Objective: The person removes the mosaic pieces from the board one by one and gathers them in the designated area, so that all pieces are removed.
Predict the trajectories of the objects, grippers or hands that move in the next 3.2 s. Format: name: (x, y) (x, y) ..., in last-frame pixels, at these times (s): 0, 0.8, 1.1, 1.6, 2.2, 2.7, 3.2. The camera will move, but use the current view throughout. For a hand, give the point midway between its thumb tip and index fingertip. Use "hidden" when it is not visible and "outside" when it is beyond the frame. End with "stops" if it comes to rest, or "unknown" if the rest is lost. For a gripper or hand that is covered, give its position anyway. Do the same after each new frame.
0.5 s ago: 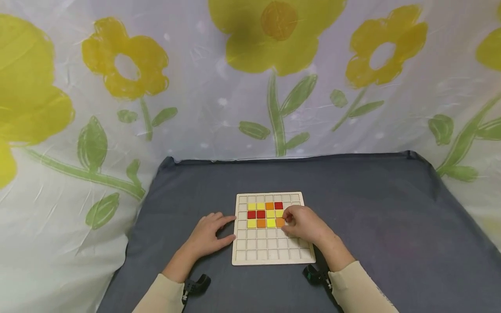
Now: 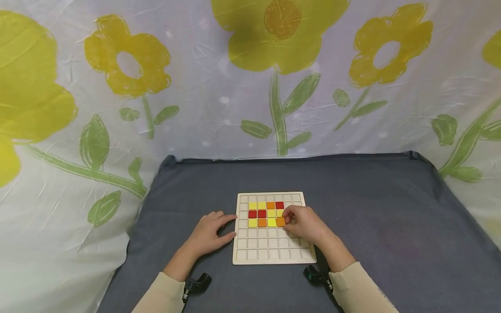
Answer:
orange square mosaic tile: (280, 222) (291, 207) (301, 200) (314, 195) (322, 196) (322, 201) (322, 204)
right hand: (277, 223) (288, 208) (297, 201) (310, 196) (317, 198) (318, 201) (318, 203)

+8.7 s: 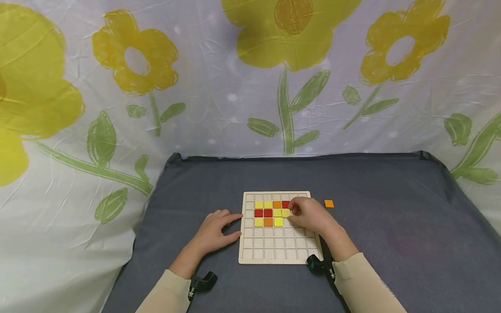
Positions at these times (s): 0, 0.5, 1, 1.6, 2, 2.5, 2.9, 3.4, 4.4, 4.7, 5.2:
yellow square mosaic tile: (287, 212) (283, 213) (281, 211) (297, 203) (313, 198) (332, 195) (342, 196) (344, 201) stops
right hand: (282, 214) (279, 214) (279, 213) (294, 205) (310, 199) (329, 196) (338, 197) (339, 201) (340, 196) (337, 193) (319, 189)

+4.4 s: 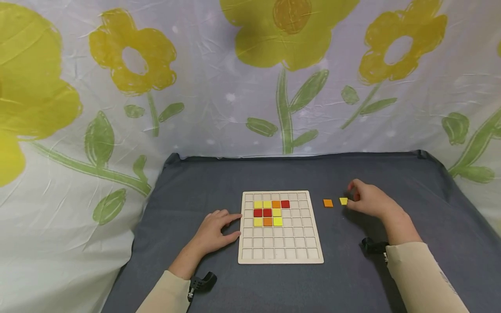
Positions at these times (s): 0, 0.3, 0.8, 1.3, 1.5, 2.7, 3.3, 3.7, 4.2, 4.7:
red square mosaic tile: (285, 204) (285, 204) (285, 204) (285, 204) (285, 204) (286, 204) (286, 204) (285, 203) (292, 193) (312, 184)
right hand: (339, 196) (336, 192) (318, 188) (298, 187) (290, 191) (280, 204) (280, 204) (280, 203) (286, 195) (307, 185)

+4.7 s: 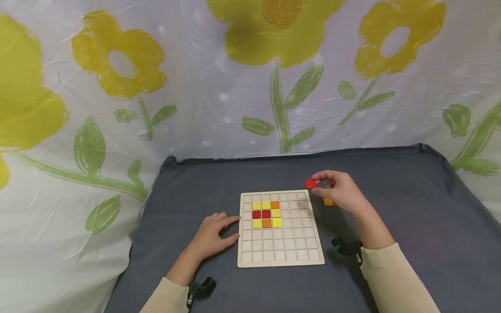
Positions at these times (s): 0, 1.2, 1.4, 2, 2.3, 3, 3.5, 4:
red square mosaic tile: (311, 183) (358, 180) (362, 183) (367, 193) (365, 196) stops
right hand: (305, 184) (351, 180) (354, 183) (359, 193) (359, 195) (355, 181) (334, 175) (295, 195)

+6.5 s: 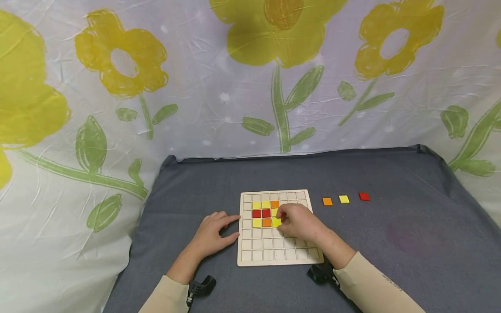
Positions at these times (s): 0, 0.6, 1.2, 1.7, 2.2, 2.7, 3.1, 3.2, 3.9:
yellow square mosaic tile: (276, 223) (278, 219) (278, 211) (294, 204) (317, 208) (329, 214) stops
right hand: (272, 223) (272, 219) (274, 211) (289, 204) (311, 207) (323, 214) (325, 216) (324, 217) (325, 212)

